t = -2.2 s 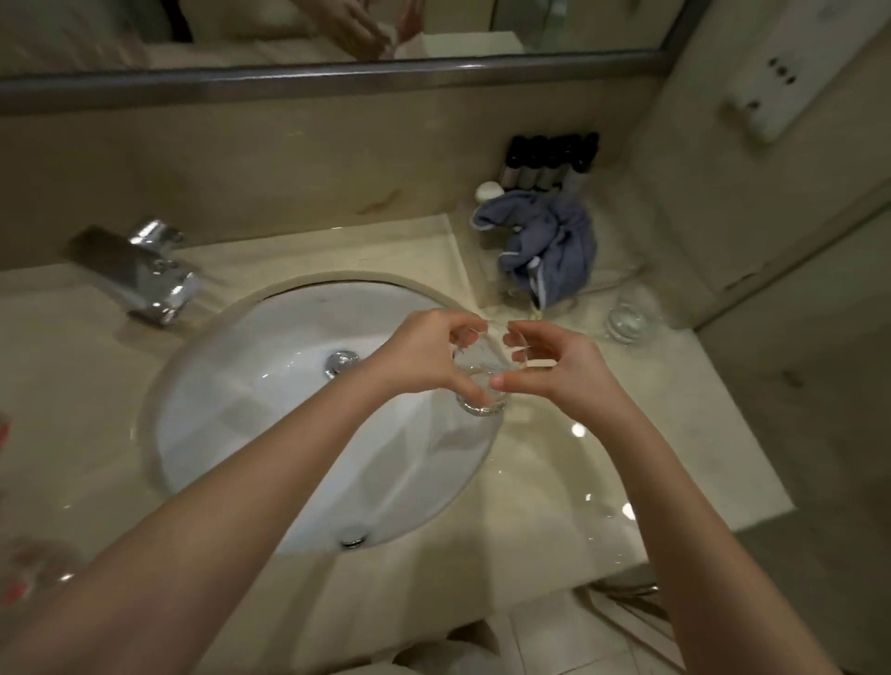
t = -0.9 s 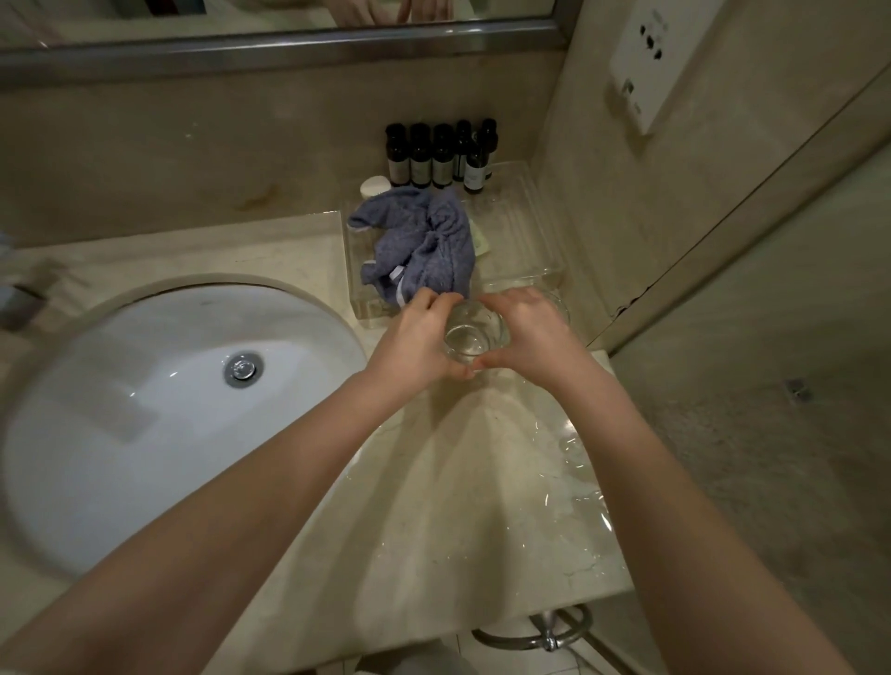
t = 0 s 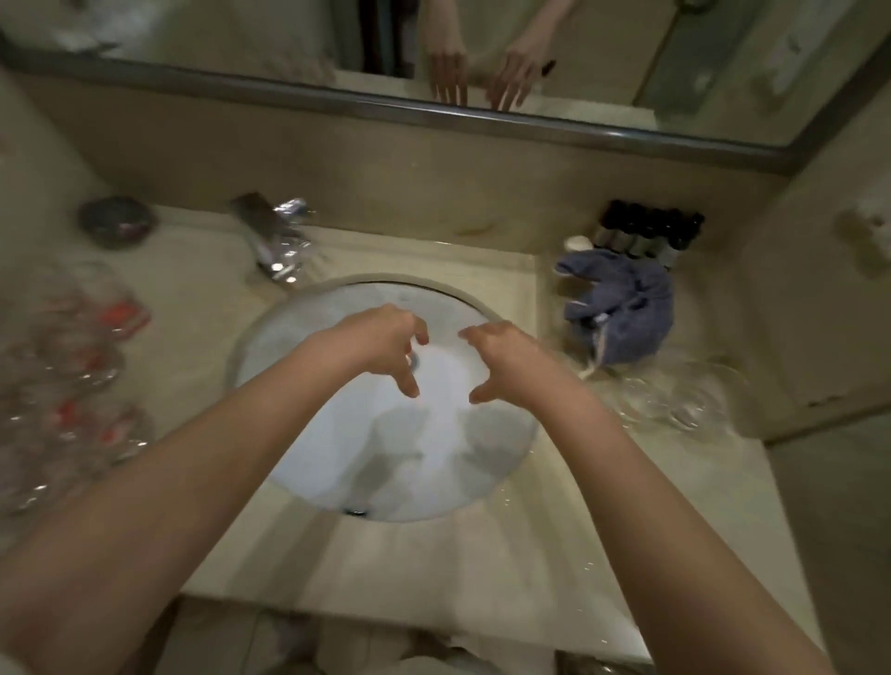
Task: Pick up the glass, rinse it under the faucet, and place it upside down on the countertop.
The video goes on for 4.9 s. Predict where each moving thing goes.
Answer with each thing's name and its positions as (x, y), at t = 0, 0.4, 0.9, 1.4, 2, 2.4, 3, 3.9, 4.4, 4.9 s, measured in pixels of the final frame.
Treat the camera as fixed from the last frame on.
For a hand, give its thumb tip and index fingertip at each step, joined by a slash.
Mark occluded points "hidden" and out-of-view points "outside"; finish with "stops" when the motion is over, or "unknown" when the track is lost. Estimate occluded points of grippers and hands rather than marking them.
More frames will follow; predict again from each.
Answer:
clear drinking glass: hidden (95, 425) (94, 416) (101, 416) (193, 359) (259, 345) (284, 324) (300, 307) (321, 309) (324, 303)
left hand: (416, 397)/(424, 343) (149, 414)/(172, 358) (116, 446)/(129, 382) (116, 449)/(113, 378) (217, 374)/(205, 329) (268, 329)/(276, 313) (294, 312)/(302, 300) (312, 295)/(317, 287) (324, 299)/(324, 285) (322, 295)/(328, 302)
right hand: (471, 395)/(466, 336) (208, 416)/(202, 349) (144, 439)/(144, 377) (122, 433)/(138, 388) (207, 357)/(204, 329) (272, 329)/(286, 323) (333, 224)/(331, 218) (328, 204)/(323, 204) (348, 302)/(314, 341) (323, 306)/(344, 304)

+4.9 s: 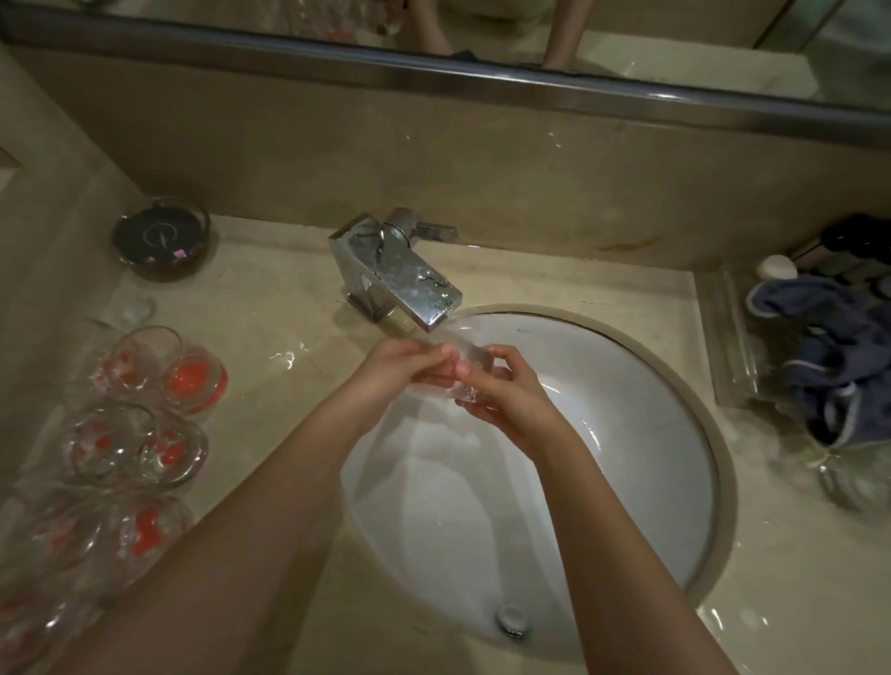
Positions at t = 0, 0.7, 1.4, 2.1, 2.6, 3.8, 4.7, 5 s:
left hand: (449, 351)/(457, 360) (454, 352)/(463, 352) (449, 350)/(462, 344) (440, 348)/(450, 342) (445, 345)/(454, 341) (454, 323)/(426, 323) (454, 341)/(455, 350) (458, 338)/(447, 330)
right hand: (455, 368)/(470, 356) (457, 378)/(459, 338) (473, 325)/(454, 343) (466, 362)/(469, 337) (465, 346)/(460, 348) (464, 348)/(426, 376) (452, 342)/(437, 360) (459, 332)/(453, 361)

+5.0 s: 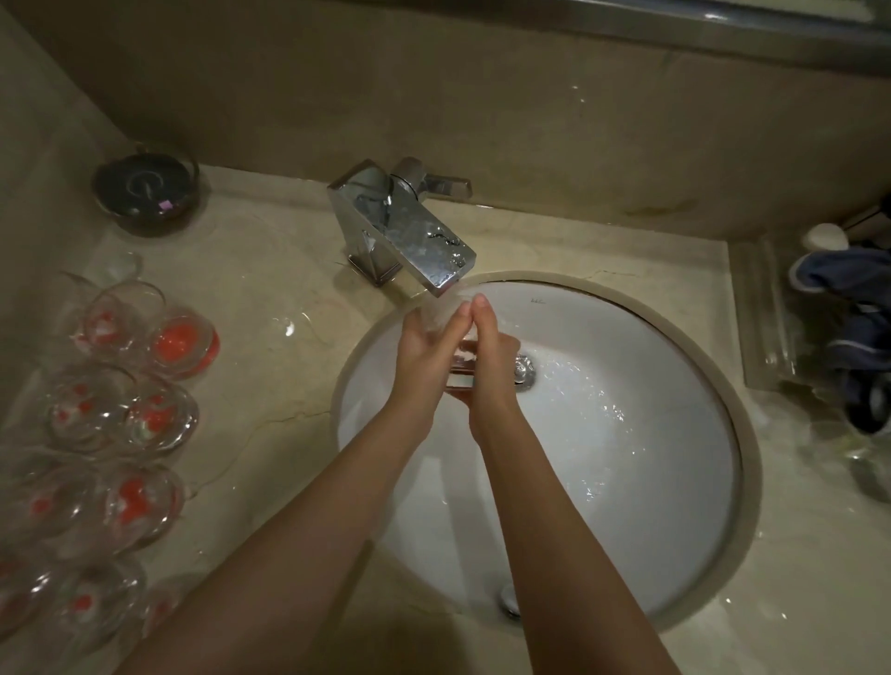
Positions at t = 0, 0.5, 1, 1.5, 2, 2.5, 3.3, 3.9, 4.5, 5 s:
clear drinking glass: (454, 341) (444, 353) (442, 357) (437, 346) (443, 339) (452, 341) (451, 341) (442, 343) (447, 344) (446, 337)
left hand: (469, 305)/(457, 297) (463, 315)/(446, 304) (450, 312)/(433, 310) (451, 317)/(424, 303) (464, 308)/(445, 299) (463, 306)/(456, 300) (476, 309)/(463, 294) (469, 322)/(443, 295) (455, 303)/(442, 287) (469, 308)/(446, 286)
right hand: (470, 300)/(462, 331) (460, 307)/(422, 337) (456, 316)/(419, 341) (462, 316)/(421, 337) (458, 302)/(420, 329) (459, 303)/(442, 323) (463, 296)/(436, 325) (463, 307)/(432, 340) (474, 297)/(437, 325) (463, 295)/(434, 333)

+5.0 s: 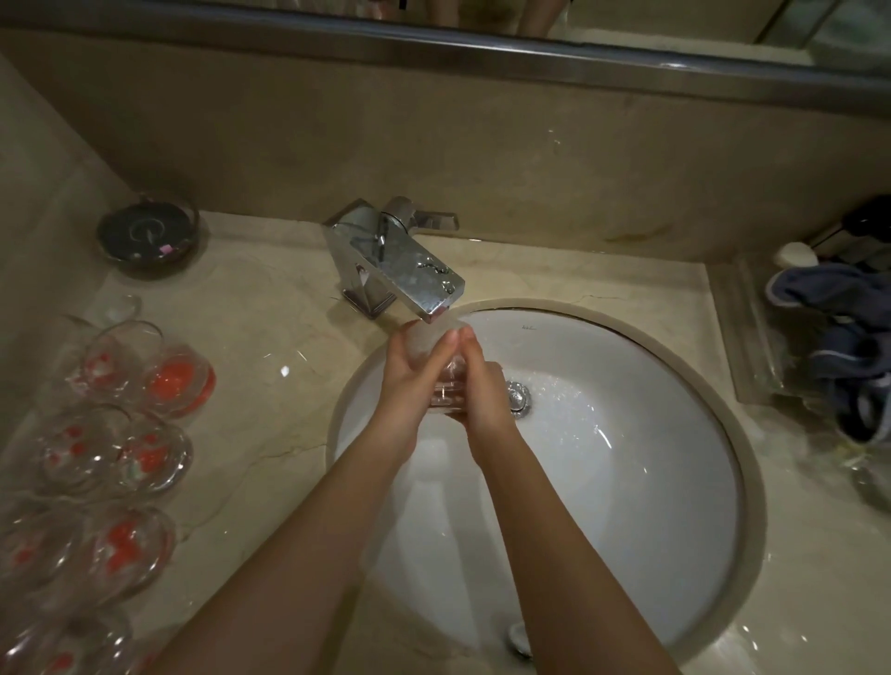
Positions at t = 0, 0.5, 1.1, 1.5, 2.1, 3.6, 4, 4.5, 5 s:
clear drinking glass: (440, 365) (444, 377) (442, 384) (447, 392) (494, 436) (828, 459) (825, 451) (830, 452) (829, 461)
left hand: (461, 335)/(438, 316) (463, 348)/(432, 331) (457, 357)/(426, 338) (448, 360)/(445, 361) (521, 392)/(514, 428) (855, 519)/(856, 420) (857, 516)/(844, 411) (850, 511)/(838, 406) (547, 485)/(553, 392)
right hand: (455, 322)/(428, 362) (456, 220)/(471, 209) (430, 245)/(443, 226) (472, 351)/(489, 341) (517, 394)/(516, 415) (890, 517)/outside (888, 506)/outside (889, 512)/outside (691, 495)/(657, 394)

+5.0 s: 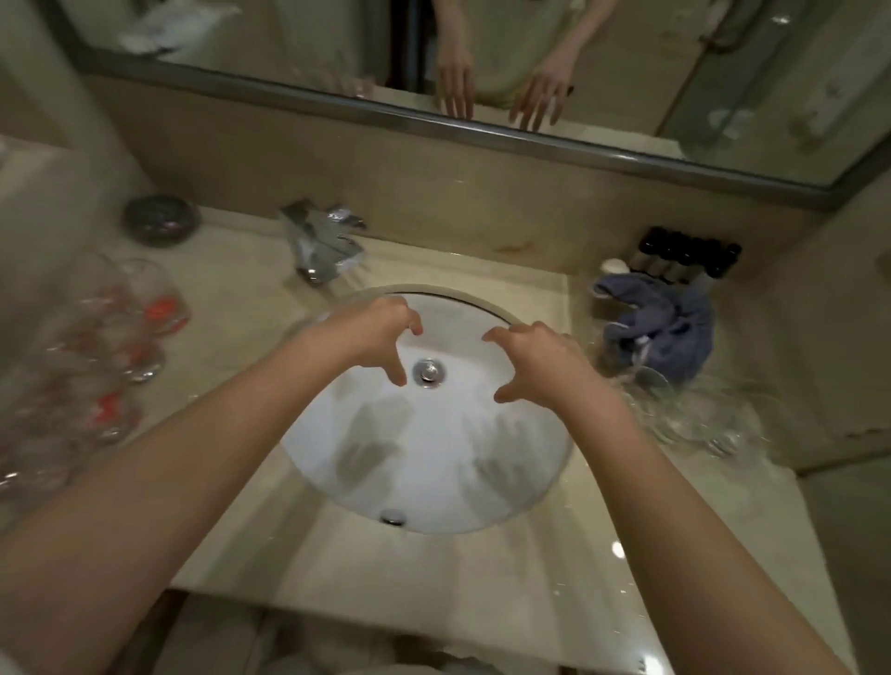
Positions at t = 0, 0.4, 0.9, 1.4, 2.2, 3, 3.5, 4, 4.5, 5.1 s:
clear drinking glass: (123, 484) (123, 484) (123, 484) (132, 481) (290, 374) (355, 322) (367, 317) (366, 317) (369, 326) (379, 326)
left hand: (404, 379)/(421, 327) (113, 407)/(139, 357) (63, 496)/(105, 420) (90, 533)/(113, 435) (279, 407)/(282, 347) (355, 313)/(349, 288) (368, 307)/(363, 287) (366, 307)/(363, 286) (363, 311)/(353, 283) (365, 317)/(368, 308)
right hand: (495, 390)/(483, 328) (204, 411)/(193, 344) (104, 480)/(100, 408) (95, 505)/(108, 441) (289, 386)/(294, 340) (365, 221)/(373, 209) (370, 225)/(370, 220) (374, 224)/(374, 219) (392, 284)/(386, 300) (398, 309)/(380, 326)

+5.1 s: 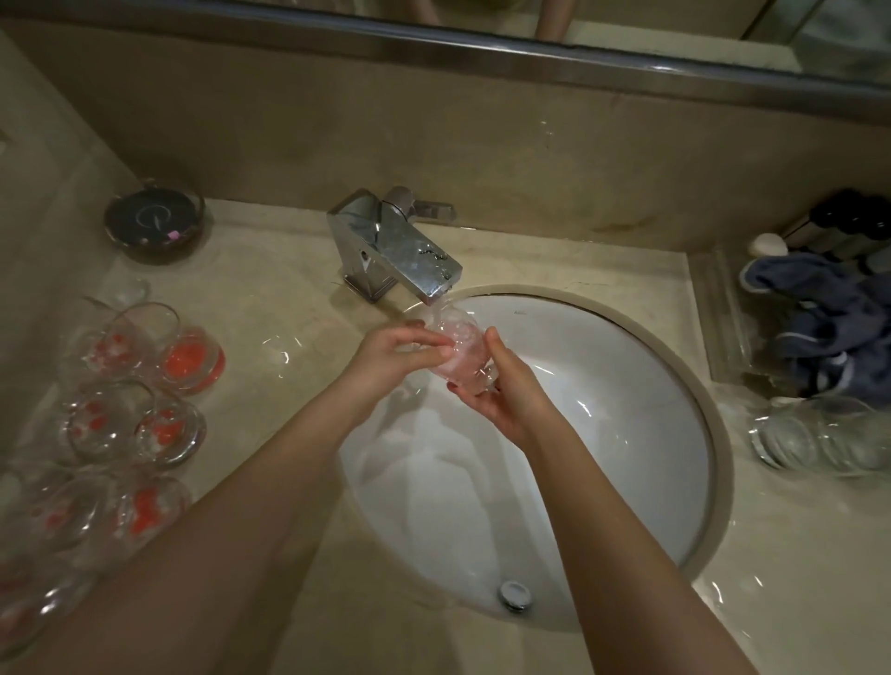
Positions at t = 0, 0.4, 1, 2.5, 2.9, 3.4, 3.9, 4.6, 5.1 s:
left hand: (451, 350)/(452, 336) (451, 328)/(465, 335) (450, 323)/(463, 322) (452, 318)/(462, 326) (453, 319)/(463, 321) (462, 325)/(469, 332) (465, 333)/(472, 332) (460, 333)/(471, 333) (466, 343)/(463, 323)
right hand: (487, 329)/(459, 348) (453, 356)/(466, 325) (464, 325)/(458, 330) (473, 371)/(480, 325) (467, 335)/(467, 332) (473, 312)/(459, 336) (467, 310)/(457, 342) (460, 321)/(460, 326) (471, 338)/(470, 344)

